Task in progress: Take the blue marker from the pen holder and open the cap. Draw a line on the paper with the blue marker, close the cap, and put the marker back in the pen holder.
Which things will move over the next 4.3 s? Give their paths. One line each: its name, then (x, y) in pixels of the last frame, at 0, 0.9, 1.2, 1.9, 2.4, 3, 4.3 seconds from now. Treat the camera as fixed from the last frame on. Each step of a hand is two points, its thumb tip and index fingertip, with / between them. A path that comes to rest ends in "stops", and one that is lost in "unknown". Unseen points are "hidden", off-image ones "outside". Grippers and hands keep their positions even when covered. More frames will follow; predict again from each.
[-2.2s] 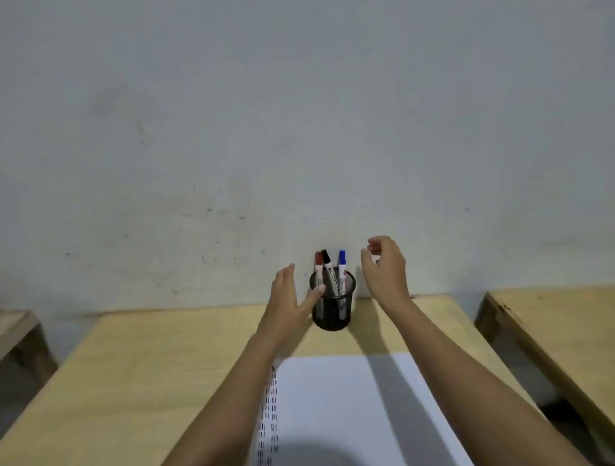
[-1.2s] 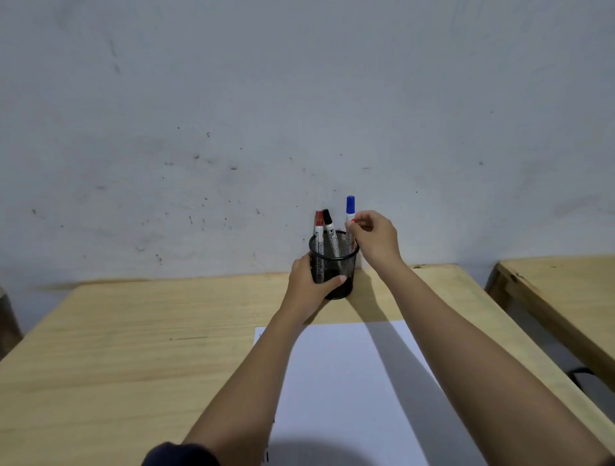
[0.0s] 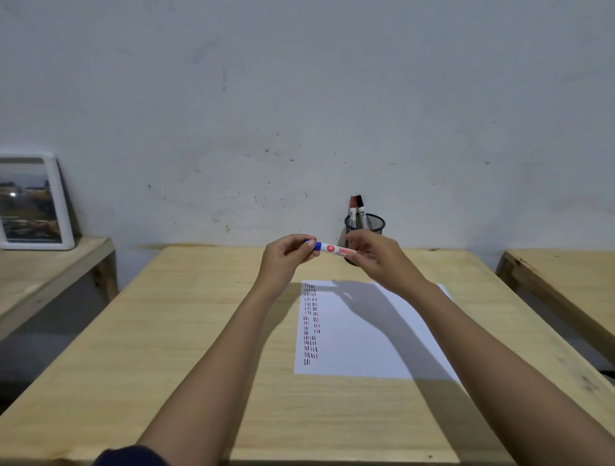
blue marker: (341, 251) (352, 260) (371, 266) (374, 291) (347, 323) (340, 323) (376, 289)
blue marker cap: (316, 246) (305, 260) (290, 291) (284, 312) (284, 315) (284, 315) (315, 287)
left hand: (311, 245)/(317, 241) (299, 254)/(307, 263) (288, 279)/(288, 292) (294, 312)/(289, 303) (308, 360)/(308, 333) (308, 358)/(310, 331) (313, 287)/(313, 283)
right hand: (346, 253)/(344, 239) (357, 254)/(351, 254) (375, 256)/(372, 260) (344, 290)/(353, 289) (324, 333)/(331, 334) (318, 336)/(322, 330) (354, 279)/(354, 283)

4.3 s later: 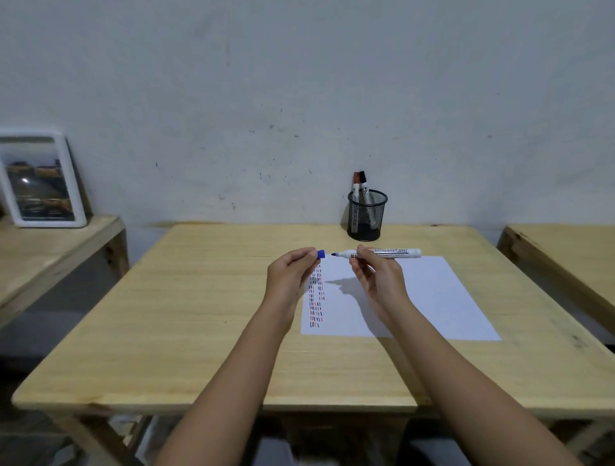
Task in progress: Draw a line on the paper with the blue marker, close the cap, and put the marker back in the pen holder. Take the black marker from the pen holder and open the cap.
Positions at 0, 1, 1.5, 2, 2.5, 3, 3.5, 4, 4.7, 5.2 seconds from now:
blue marker: (378, 254) (353, 255) (347, 255) (379, 183) (380, 180) (371, 189) (357, 201) stops
black marker: (367, 200) (367, 200) (367, 200) (367, 200) (367, 200) (367, 200) (367, 200) (363, 198) (382, 168) (371, 212)
blue marker cap: (320, 255) (319, 253) (324, 237) (367, 152) (389, 158) (369, 169) (354, 181) stops
black marker cap: (362, 177) (362, 177) (362, 177) (362, 177) (362, 177) (362, 177) (362, 177) (359, 177) (378, 141) (360, 202)
left hand: (318, 256)/(318, 252) (316, 252)/(318, 248) (320, 232)/(323, 230) (358, 167)/(352, 172) (373, 224)/(361, 212) (376, 220)/(361, 206) (375, 219)/(361, 205) (374, 219)/(362, 203) (354, 198)/(355, 191) (355, 199)/(360, 198)
right hand: (357, 247)/(357, 250) (362, 252)/(366, 237) (355, 275)/(374, 278) (375, 200)/(377, 198) (370, 191)/(373, 186) (367, 189)/(368, 186) (356, 194)/(363, 191) (361, 189)/(364, 189) (380, 158)/(377, 150) (370, 209)/(361, 202)

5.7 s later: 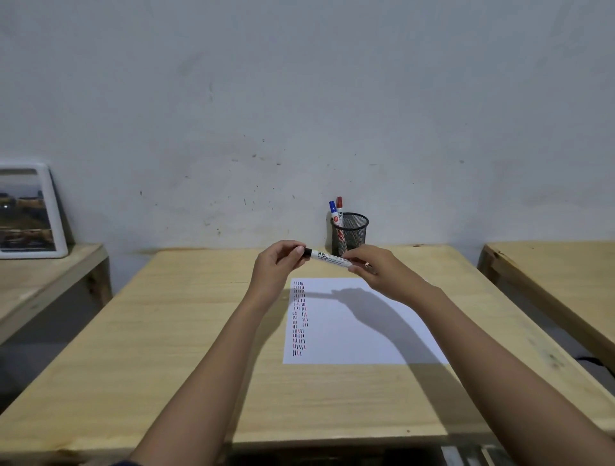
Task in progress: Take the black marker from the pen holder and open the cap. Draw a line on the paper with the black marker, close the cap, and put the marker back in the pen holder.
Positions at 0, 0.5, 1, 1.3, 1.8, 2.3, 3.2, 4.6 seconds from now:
black marker: (335, 260) (336, 265) (351, 260) (350, 259) (371, 257) (359, 266) (341, 311) (350, 307)
black marker cap: (307, 253) (301, 261) (318, 264) (315, 265) (275, 279) (283, 288) (281, 300) (281, 300)
left hand: (300, 251)/(305, 248) (295, 260)/(300, 256) (316, 262)/(323, 262) (312, 263)/(318, 266) (275, 277)/(277, 284) (287, 292)/(283, 294) (300, 356)/(298, 325) (299, 354)/(299, 322)
right hand: (351, 265)/(341, 260) (347, 268)/(346, 264) (367, 253)/(364, 257) (365, 251)/(359, 254) (381, 252)/(382, 255) (353, 260)/(353, 263) (316, 323)/(319, 323) (323, 306)/(321, 311)

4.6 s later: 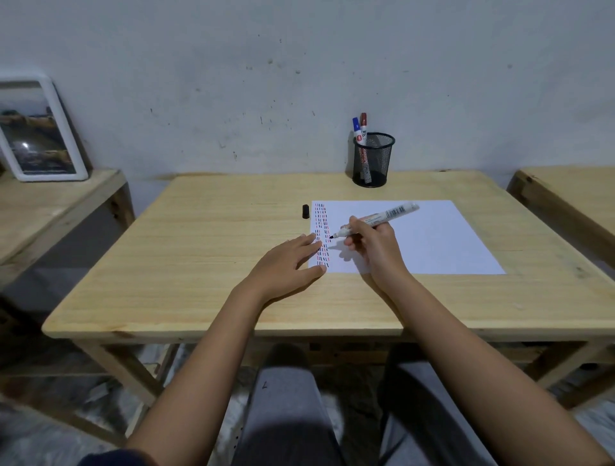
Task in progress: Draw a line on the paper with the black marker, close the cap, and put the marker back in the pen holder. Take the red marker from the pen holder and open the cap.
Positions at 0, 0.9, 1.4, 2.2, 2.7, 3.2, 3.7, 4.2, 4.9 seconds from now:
black marker: (376, 220) (395, 190) (391, 183) (382, 186) (353, 189) (393, 145) (380, 151) (374, 161) (375, 146)
black marker cap: (306, 211) (323, 190) (350, 166) (344, 166) (345, 149) (410, 80) (389, 100) (377, 114) (377, 116)
left hand: (324, 264)/(322, 236) (318, 193)/(320, 192) (344, 169)/(344, 166) (340, 167)/(340, 162) (343, 142)/(343, 137) (367, 142)/(358, 137) (382, 162)/(366, 144) stops
right hand: (349, 218)/(346, 224) (384, 168)/(383, 171) (379, 162)/(376, 164) (373, 163)/(372, 162) (370, 196)/(369, 183) (392, 121)/(400, 110) (381, 121)/(383, 119) (378, 133)/(378, 136) (369, 134)/(367, 132)

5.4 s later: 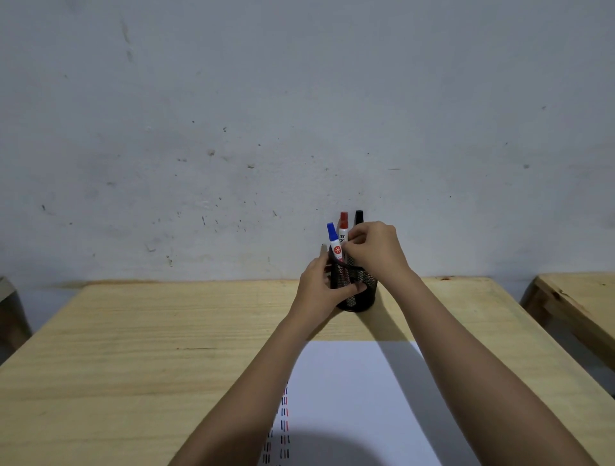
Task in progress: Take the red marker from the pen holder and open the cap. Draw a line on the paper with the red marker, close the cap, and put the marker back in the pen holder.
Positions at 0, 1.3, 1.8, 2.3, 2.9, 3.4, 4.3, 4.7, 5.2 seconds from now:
red marker: (344, 244) (369, 380) (375, 401) (370, 391) (369, 388) (369, 420) outside outside outside
red marker cap: (343, 220) (326, 359) (302, 405) (288, 403) (246, 425) (217, 441) (227, 437) stops
left hand: (367, 283)/(346, 252) (322, 353)/(325, 345) (292, 402)/(303, 392) (277, 387)/(296, 408) (231, 420)/(229, 420) (233, 443)/(228, 431) outside stops
right hand: (346, 243)/(346, 238) (370, 383)/(360, 374) (389, 393)/(392, 399) (356, 371)/(341, 390) (360, 370)/(353, 383) (327, 412)/(340, 423) outside outside outside

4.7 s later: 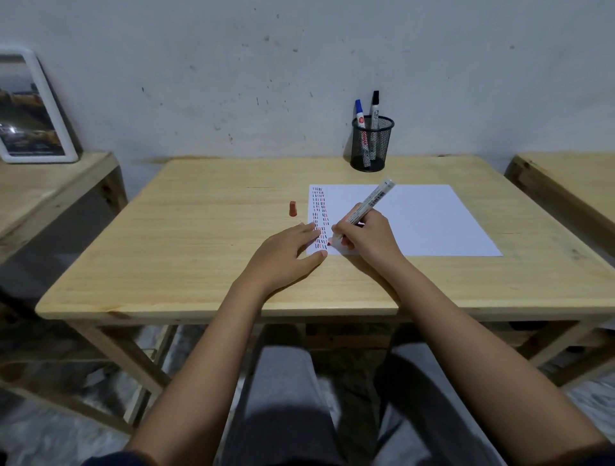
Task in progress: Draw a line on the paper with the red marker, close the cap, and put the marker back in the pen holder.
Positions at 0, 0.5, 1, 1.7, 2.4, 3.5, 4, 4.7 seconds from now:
red marker: (363, 209) (377, 206) (388, 184) (393, 161) (390, 160) (404, 92) (380, 118) (376, 125)
red marker cap: (293, 208) (293, 208) (293, 208) (337, 167) (345, 167) (425, 58) (386, 93) (381, 102)
left hand: (325, 249)/(321, 225) (326, 249)/(321, 225) (301, 211)/(293, 189) (332, 169)/(334, 163) (341, 167)/(346, 164) (367, 140)/(351, 132) (382, 149)/(365, 132) (382, 148)/(365, 132)
right hand: (335, 222)/(338, 222) (346, 212)/(347, 218) (366, 178)/(365, 181) (372, 157)/(371, 159) (367, 156)/(362, 159) (395, 97)/(405, 88) (378, 105)/(380, 103) (375, 113)/(381, 106)

